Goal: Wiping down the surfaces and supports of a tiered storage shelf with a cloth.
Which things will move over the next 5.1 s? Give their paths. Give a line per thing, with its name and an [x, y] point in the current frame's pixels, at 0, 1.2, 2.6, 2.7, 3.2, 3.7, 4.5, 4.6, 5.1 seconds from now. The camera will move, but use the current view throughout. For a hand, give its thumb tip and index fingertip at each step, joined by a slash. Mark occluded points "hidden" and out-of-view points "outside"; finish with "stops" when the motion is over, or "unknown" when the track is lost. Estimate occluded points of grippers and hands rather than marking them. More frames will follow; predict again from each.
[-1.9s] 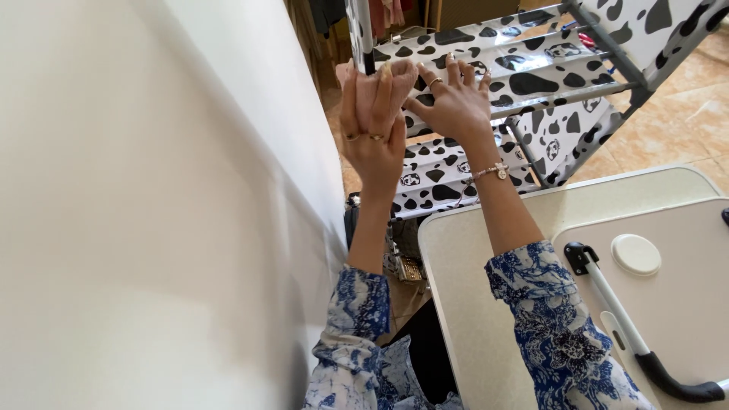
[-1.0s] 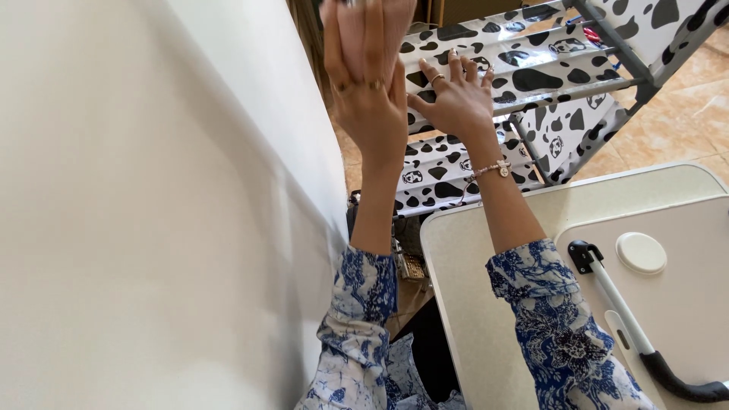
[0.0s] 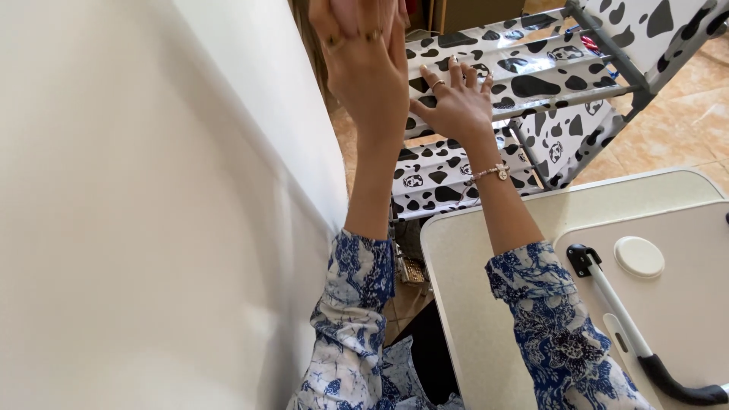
pink cloth: [360, 14] hidden hidden [362, 22] [372, 115] [361, 28] [373, 107] [370, 80] [362, 29]
left hand: [398, 19]/[367, 5] outside [395, 7]/outside [395, 34]/[373, 16] [398, 122]/[383, 98] [405, 16]/outside [404, 113]/[377, 84] [406, 92]/[369, 60] [402, 32]/[381, 7]
right hand: [403, 105]/[423, 68] [401, 107]/[421, 68] [401, 107]/[422, 69] [402, 106]/[421, 69] [397, 108]/[419, 69] [406, 105]/[414, 105] [405, 113]/[416, 94] [409, 113]/[413, 88] [400, 112]/[413, 82]

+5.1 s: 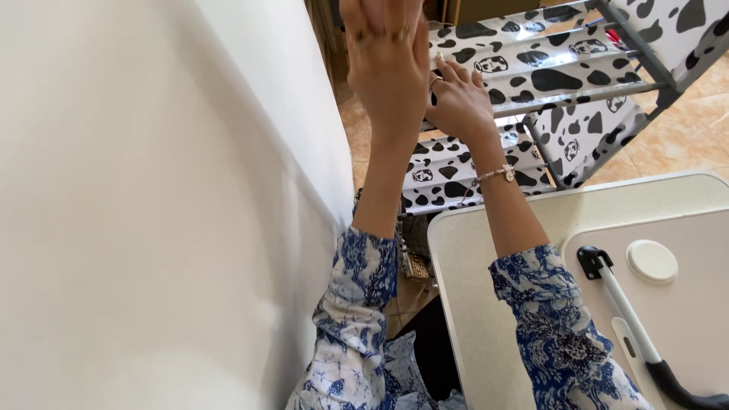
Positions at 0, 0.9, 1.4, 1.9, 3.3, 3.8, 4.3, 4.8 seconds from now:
pink cloth: [379, 14] [387, 45] [391, 61] [386, 90] [393, 0] [387, 15] [383, 27] [382, 13]
left hand: [420, 18]/outside outside [417, 81]/[401, 50] [415, 92]/[377, 65] [415, 23]/[385, 11] [422, 28]/[408, 13] [433, 28]/[414, 2] [426, 7]/[409, 8]

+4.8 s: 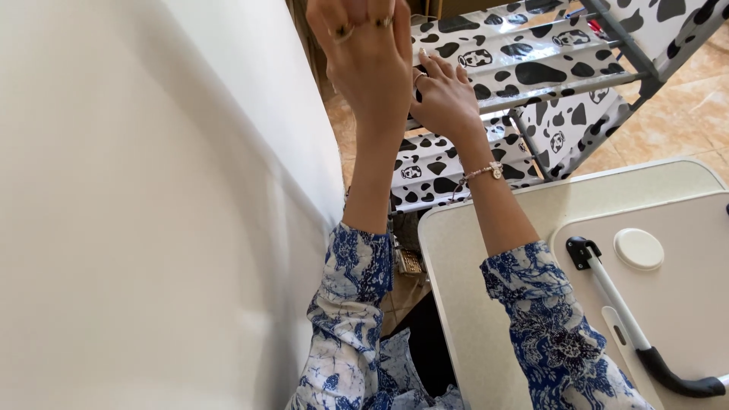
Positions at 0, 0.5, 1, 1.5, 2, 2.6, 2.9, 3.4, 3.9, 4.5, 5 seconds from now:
pink cloth: [359, 9] [375, 97] [370, 62] [365, 19] [378, 104] [373, 51] [371, 23] [374, 90] [376, 94] [379, 98] [374, 60]
left hand: [403, 2]/[386, 4] [404, 110]/[390, 88] outside [397, 38]/[382, 17] [407, 110]/[389, 81] outside [401, 49]/[388, 27] [408, 98]/[392, 70] outside [403, 109]/[397, 84] outside

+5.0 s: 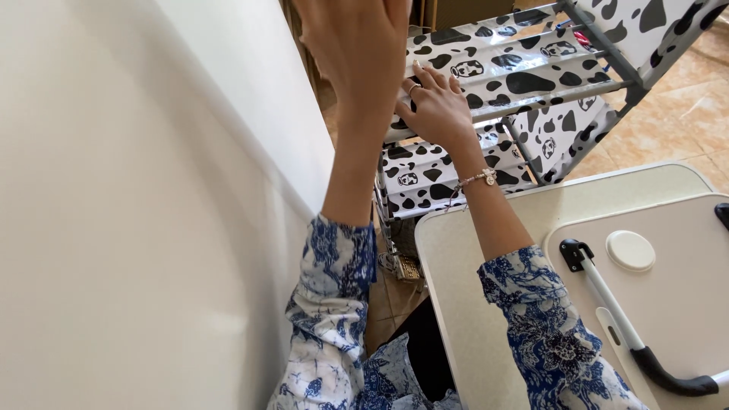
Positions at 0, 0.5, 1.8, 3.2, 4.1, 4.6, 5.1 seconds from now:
pink cloth: [367, 70] [360, 26] [354, 1] [355, 9] [352, 13] [357, 10] [375, 118]
left hand: outside [394, 40]/[379, 15] outside outside [406, 11]/outside [393, 17]/outside [400, 125]/[396, 99]

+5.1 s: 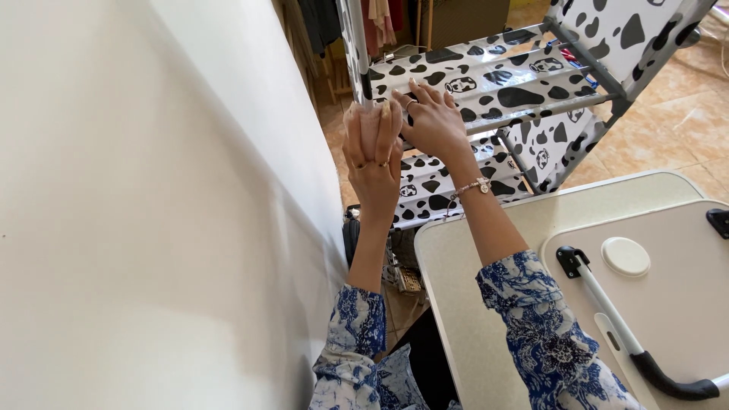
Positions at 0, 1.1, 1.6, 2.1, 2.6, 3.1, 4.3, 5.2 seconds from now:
pink cloth: [371, 130] [358, 49] [365, 126] [363, 88] [360, 49] [368, 116] [353, 25] [352, 81]
left hand: [395, 135]/[390, 112] [389, 73]/[375, 42] [394, 125]/[385, 103] outside [390, 76]/[377, 52] [389, 127]/[387, 104] [387, 40]/[373, 18] [397, 94]/[366, 63]

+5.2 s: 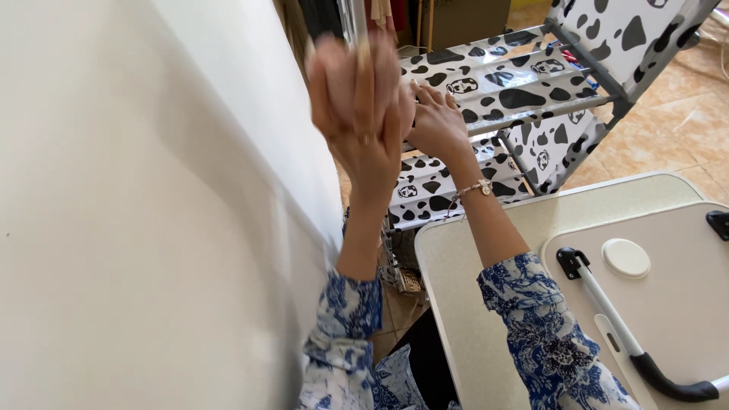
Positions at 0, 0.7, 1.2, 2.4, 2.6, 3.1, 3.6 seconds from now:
pink cloth: [355, 82] [359, 19] [372, 127] [359, 31] [365, 72] [376, 133] [345, 5]
left hand: [399, 95]/[370, 64] [391, 41]/[376, 27] [397, 136]/[391, 115] [388, 57]/[377, 31] [394, 89]/[384, 61] [396, 142]/[394, 121] outside

